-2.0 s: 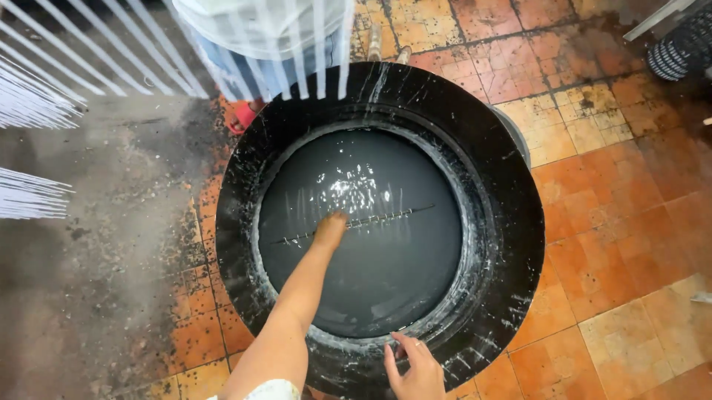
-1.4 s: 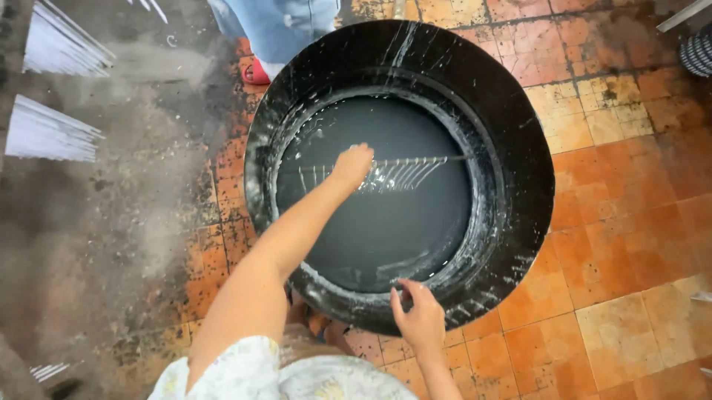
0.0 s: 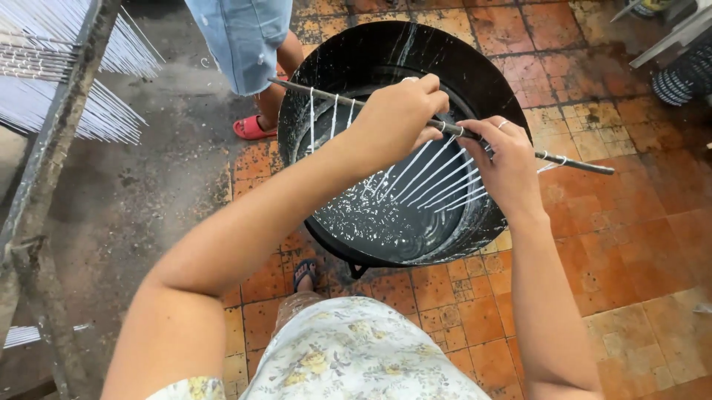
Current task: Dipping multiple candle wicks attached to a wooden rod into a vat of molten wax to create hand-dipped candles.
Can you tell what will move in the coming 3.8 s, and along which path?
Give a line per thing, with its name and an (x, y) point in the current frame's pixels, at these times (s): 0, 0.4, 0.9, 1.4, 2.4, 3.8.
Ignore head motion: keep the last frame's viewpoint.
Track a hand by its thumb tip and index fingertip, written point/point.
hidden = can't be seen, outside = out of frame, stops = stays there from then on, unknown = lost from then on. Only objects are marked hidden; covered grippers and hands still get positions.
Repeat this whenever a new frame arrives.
wooden rod with hanging white wicks: (441, 127) (439, 129) (457, 128) (464, 124) (444, 148) (386, 140)
left hand: (439, 136)/(434, 117) (371, 216)/(365, 215) (358, 215)/(355, 215) (359, 215)/(355, 216) (417, 147)/(415, 134) (377, 143)/(375, 138)
right hand: (461, 139)/(461, 126) (460, 141)/(459, 132) (480, 140)/(477, 125) (484, 140)/(479, 125) (464, 161)/(464, 146) (415, 220)/(419, 208)

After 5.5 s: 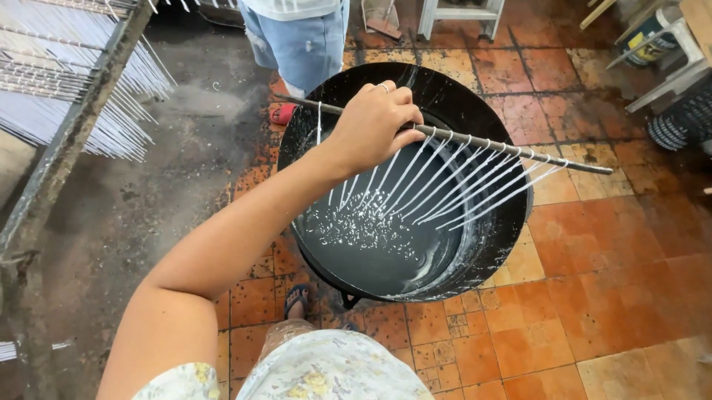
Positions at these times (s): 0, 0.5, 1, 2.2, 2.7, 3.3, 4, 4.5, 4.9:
wooden rod with hanging white wicks: (436, 133) (432, 132) (436, 153) (478, 175) (430, 170) (395, 215) (405, 210) (424, 185) (442, 176)
left hand: (420, 133)/(416, 123) (417, 136)/(412, 125) (426, 160)/(420, 148) (464, 180)/(461, 165) (419, 174)/(415, 165) (385, 221)/(381, 215) (388, 213)/(385, 208) (410, 189)/(404, 180) (428, 179)/(416, 168)

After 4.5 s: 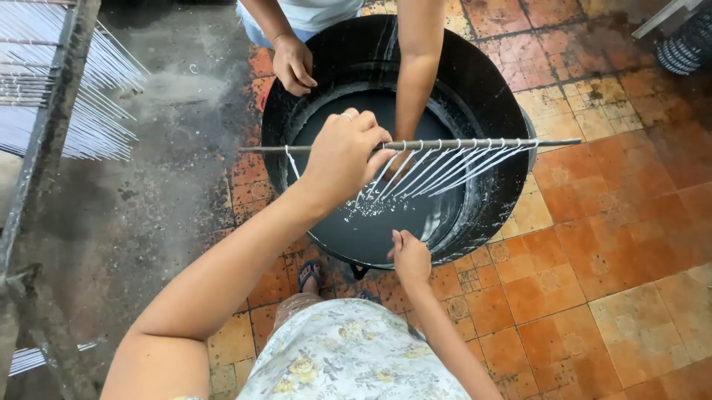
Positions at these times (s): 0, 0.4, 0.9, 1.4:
wooden rod with hanging white wicks: (407, 146) (422, 133) (432, 125) (438, 116)
left hand: (393, 152)/(386, 142) (406, 139)/(392, 128) (415, 133)/(403, 118) (419, 123)/(406, 109)
right hand: (394, 234)/(392, 243) (392, 236)/(395, 253) (407, 246)/(399, 246) (406, 243)/(396, 247)

